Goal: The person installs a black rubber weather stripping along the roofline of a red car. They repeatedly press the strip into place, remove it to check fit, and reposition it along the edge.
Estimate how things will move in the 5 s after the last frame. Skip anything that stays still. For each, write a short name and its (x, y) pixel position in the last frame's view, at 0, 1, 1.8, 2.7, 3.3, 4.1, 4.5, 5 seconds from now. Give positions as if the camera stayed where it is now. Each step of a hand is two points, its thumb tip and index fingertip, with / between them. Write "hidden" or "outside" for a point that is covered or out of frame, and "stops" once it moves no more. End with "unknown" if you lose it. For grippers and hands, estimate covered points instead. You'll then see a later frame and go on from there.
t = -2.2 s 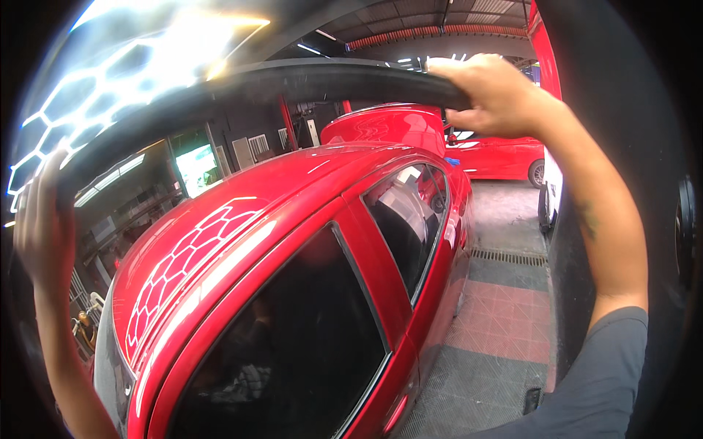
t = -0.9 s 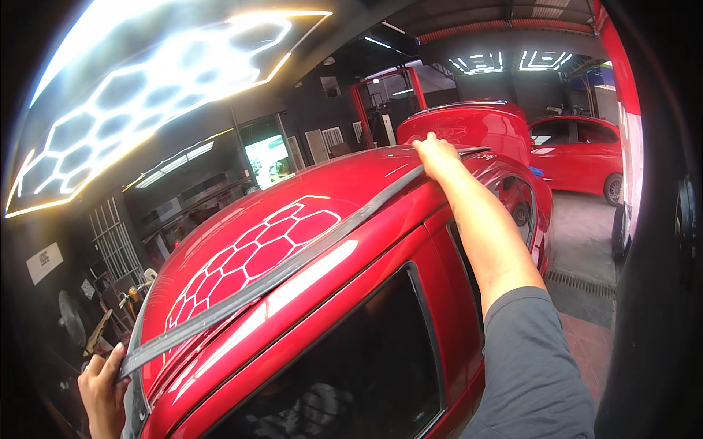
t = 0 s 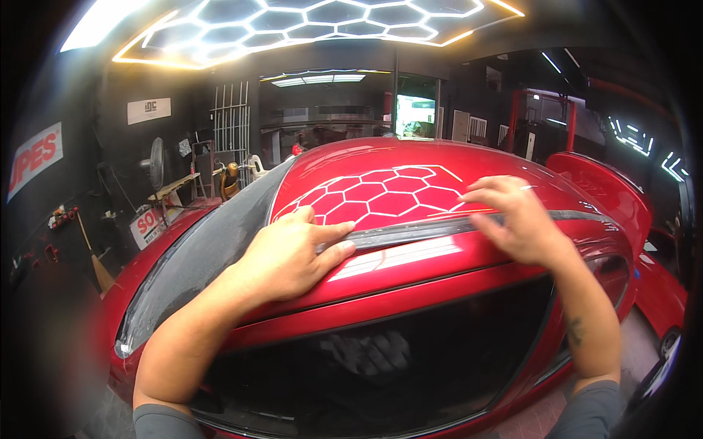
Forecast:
black rubber weather strip: (450, 226) (384, 237) (370, 221) (362, 227) (380, 226) (401, 235) (391, 237) (389, 238)
left hand: (349, 249)/(345, 227) (265, 279)/(280, 245) (269, 330)/(283, 275) (239, 269)/(248, 229) (253, 285)/(256, 247) (281, 266)/(294, 254) (285, 273)/(295, 260) (287, 272)/(293, 260)
right hand: (480, 219)/(469, 201) (396, 246)/(388, 229) (330, 280)/(315, 263) (324, 293)/(311, 278) (323, 287)/(308, 272) (410, 236)/(410, 222) (408, 236)/(411, 225) (411, 235)/(415, 228)

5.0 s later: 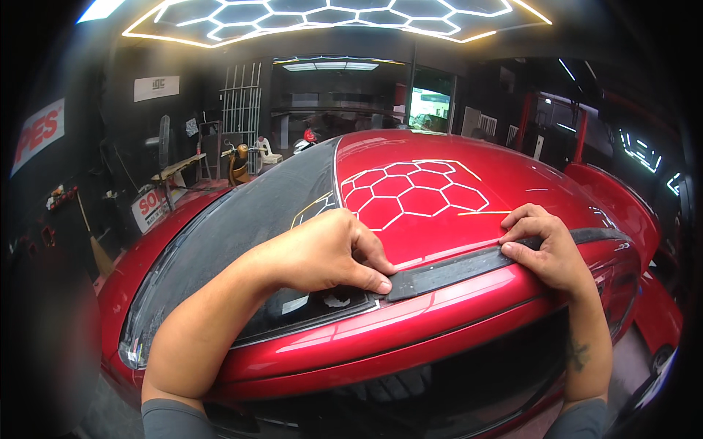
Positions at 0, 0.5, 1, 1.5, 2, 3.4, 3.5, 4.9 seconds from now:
black rubber weather strip: (497, 257) (497, 259) (497, 256) (507, 249) (599, 214) hidden hidden (653, 315)
left hand: (387, 292)/(386, 275) (393, 293)/(390, 275) (383, 281)/(392, 273) (397, 287)/(398, 252) (460, 90)/(468, 100) outside outside (664, 294)/(665, 296)
right hand: (506, 252)/(506, 244) (508, 251)/(507, 244) (507, 249)/(507, 241) (518, 235)/(519, 230) (599, 225)/(582, 234) unknown

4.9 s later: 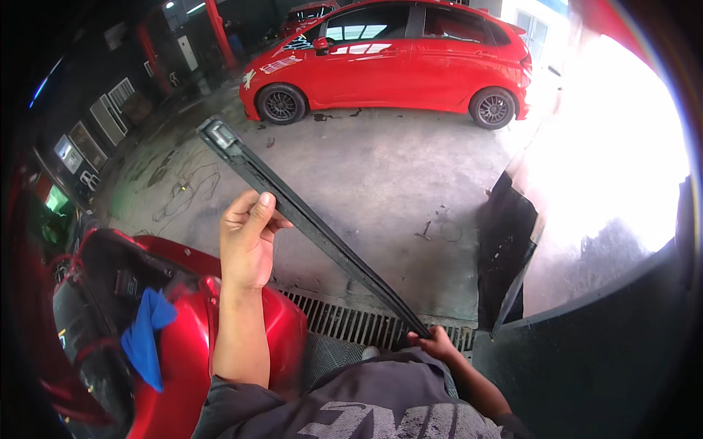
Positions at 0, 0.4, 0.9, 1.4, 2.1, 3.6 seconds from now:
black rubber weather strip: (324, 238) (286, 162) (245, 156) (203, 149) (151, 168) (91, 229)
left hand: (264, 194)/(278, 193) (247, 124)/(251, 125) (196, 138)/(196, 139) (164, 138)/(165, 140) (125, 158)/(123, 163) (75, 237)/(74, 243)
right hand: (408, 335)/(415, 343) (373, 231)/(380, 238) (328, 176)/(338, 175) (270, 155)/(277, 153) (198, 153)/(202, 150) (99, 191)/(101, 192)

